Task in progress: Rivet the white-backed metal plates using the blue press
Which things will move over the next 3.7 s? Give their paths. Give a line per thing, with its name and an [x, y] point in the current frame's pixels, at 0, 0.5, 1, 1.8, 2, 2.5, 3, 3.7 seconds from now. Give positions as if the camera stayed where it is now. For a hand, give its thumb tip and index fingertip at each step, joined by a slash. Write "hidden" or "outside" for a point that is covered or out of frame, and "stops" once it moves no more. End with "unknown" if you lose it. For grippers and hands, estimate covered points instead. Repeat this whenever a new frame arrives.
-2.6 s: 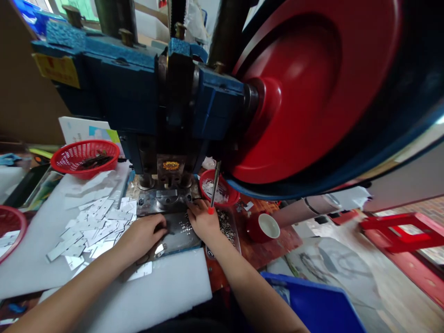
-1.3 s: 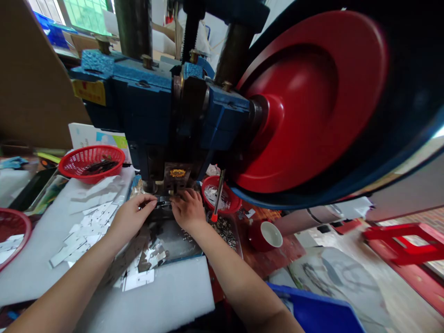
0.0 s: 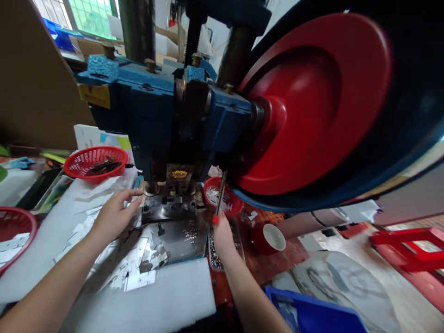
white-backed metal plate: [137, 199] [113, 225] hidden hidden hidden hidden hidden hidden
left hand: [140, 198]/[141, 195] [114, 227]/[115, 225] [142, 243]/[142, 237] [121, 227]/[120, 228] [129, 254]/[138, 251] [121, 294]/[140, 280] [109, 283]/[130, 260] [101, 285]/[126, 257]
right hand: [213, 209]/[199, 203] [203, 205]/[196, 202] [208, 201]/[206, 197] [177, 229]/[179, 229] [158, 255]/[153, 250] [162, 257]/[154, 254] [150, 263]/[142, 256] [144, 267]/[131, 264]

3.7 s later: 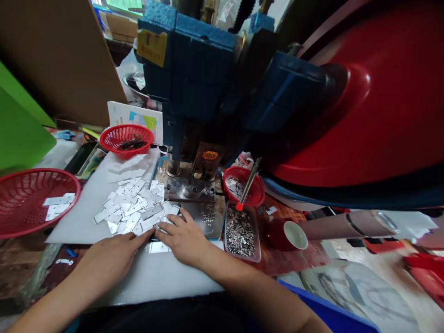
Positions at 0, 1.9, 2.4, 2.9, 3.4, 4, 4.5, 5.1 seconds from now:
white-backed metal plate: hidden [159, 234] [174, 220] [179, 217] [189, 200] [196, 180] [197, 186] [197, 186]
left hand: [132, 245]/[150, 227] [164, 216]/[169, 212] [164, 209]/[174, 204] [168, 201]/[181, 200] [184, 198]/[184, 193] [191, 179]/[196, 175] [189, 213]/[190, 211] [190, 220]/[189, 219]
right hand: [167, 238]/[156, 233] [207, 213]/[204, 213] [200, 190]/[198, 191] [194, 206]/[184, 198] [194, 200]/[188, 196] [199, 181]/[197, 175] [218, 202]/[212, 200] [195, 193]/[194, 183]

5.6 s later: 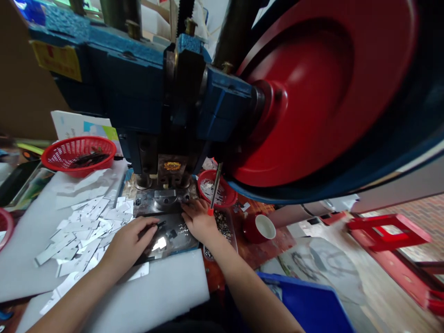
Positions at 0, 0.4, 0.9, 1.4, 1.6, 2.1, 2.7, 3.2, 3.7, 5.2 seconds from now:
white-backed metal plate: [166, 199] [166, 199] [166, 199] [166, 199] [166, 199] [160, 194] stops
small dark metal clip: [160, 224] [159, 225] [155, 224] [153, 215] [148, 209] [155, 189] [156, 189] hidden hidden hidden
left hand: [155, 227]/[159, 222] [153, 227]/[156, 225] [149, 226]/[151, 223] [148, 218]/[149, 212] [142, 212]/[144, 207] [151, 189]/[153, 188] [151, 189]/[153, 188] [156, 191]/[159, 190] [159, 189]/[161, 189] [158, 191]/[164, 188]
right hand: [186, 212]/[182, 205] [185, 212]/[182, 204] [185, 211]/[182, 208] [178, 194]/[176, 195] [169, 192]/[166, 192] [165, 198]/[163, 195] [165, 196]/[164, 197] [174, 188]/[168, 190] [170, 196]/[166, 193] [167, 201]/[164, 195]

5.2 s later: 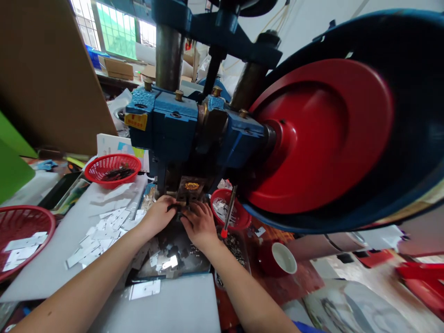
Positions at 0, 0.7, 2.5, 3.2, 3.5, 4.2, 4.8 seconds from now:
white-backed metal plate: [178, 209] [147, 217] hidden hidden hidden hidden hidden
white-backed metal plate: hidden hidden [153, 267] [158, 247] [159, 249] [178, 231] [181, 206]
left hand: [173, 207]/[179, 204] [146, 215]/[146, 210] [153, 269]/[155, 265] [156, 256]/[161, 239] [158, 250]/[161, 239] [169, 235]/[169, 222] [177, 206]/[178, 200]
right hand: [182, 218]/[180, 211] [232, 229]/[216, 224] [220, 218]/[219, 212] [191, 234]/[187, 237] [184, 211]/[180, 210] [186, 234]/[177, 234] [187, 209]/[186, 204]

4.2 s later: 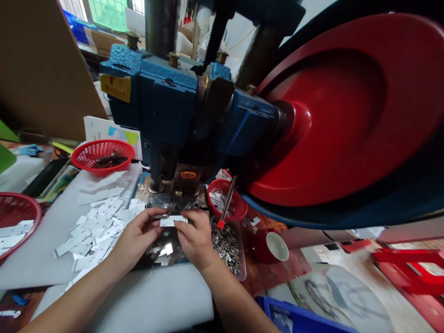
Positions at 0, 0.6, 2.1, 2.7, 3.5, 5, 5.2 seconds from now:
white-backed metal plate: [173, 221] [177, 196] [176, 204] [176, 204] [176, 198] [170, 198] [163, 202]
left hand: [163, 225]/[164, 212] [172, 195]/[174, 190] [169, 242]/[172, 243] [161, 210]/[162, 206] [170, 196]/[172, 194] [168, 195]/[169, 188] [166, 201]/[167, 192]
right hand: [181, 225]/[172, 224] [183, 199]/[182, 193] [192, 219]/[189, 217] [176, 200]/[174, 200] [178, 207]/[177, 201] [208, 210]/[203, 205] [228, 218]/[216, 215]

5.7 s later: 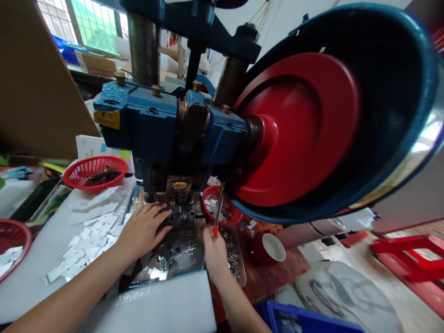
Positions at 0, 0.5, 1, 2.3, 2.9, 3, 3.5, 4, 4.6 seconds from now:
white-backed metal plate: hidden hidden hidden [132, 258] [146, 247] [147, 245] [148, 241] [160, 244] [171, 204]
left hand: [169, 225]/[172, 212] [164, 224]/[170, 213] [163, 223]/[168, 209] [138, 255]/[133, 256] [135, 235]/[145, 237] [139, 238]/[145, 236] [143, 246]/[149, 233] [151, 251]/[158, 236] [167, 206]/[171, 201]
right hand: [206, 226]/[198, 230] [178, 219]/[171, 212] [187, 214]/[179, 209] [204, 208]/[201, 204] [184, 236]/[180, 239] [181, 222]/[176, 225] [175, 208]/[173, 206] [169, 249]/[160, 248] [176, 207]/[175, 201]

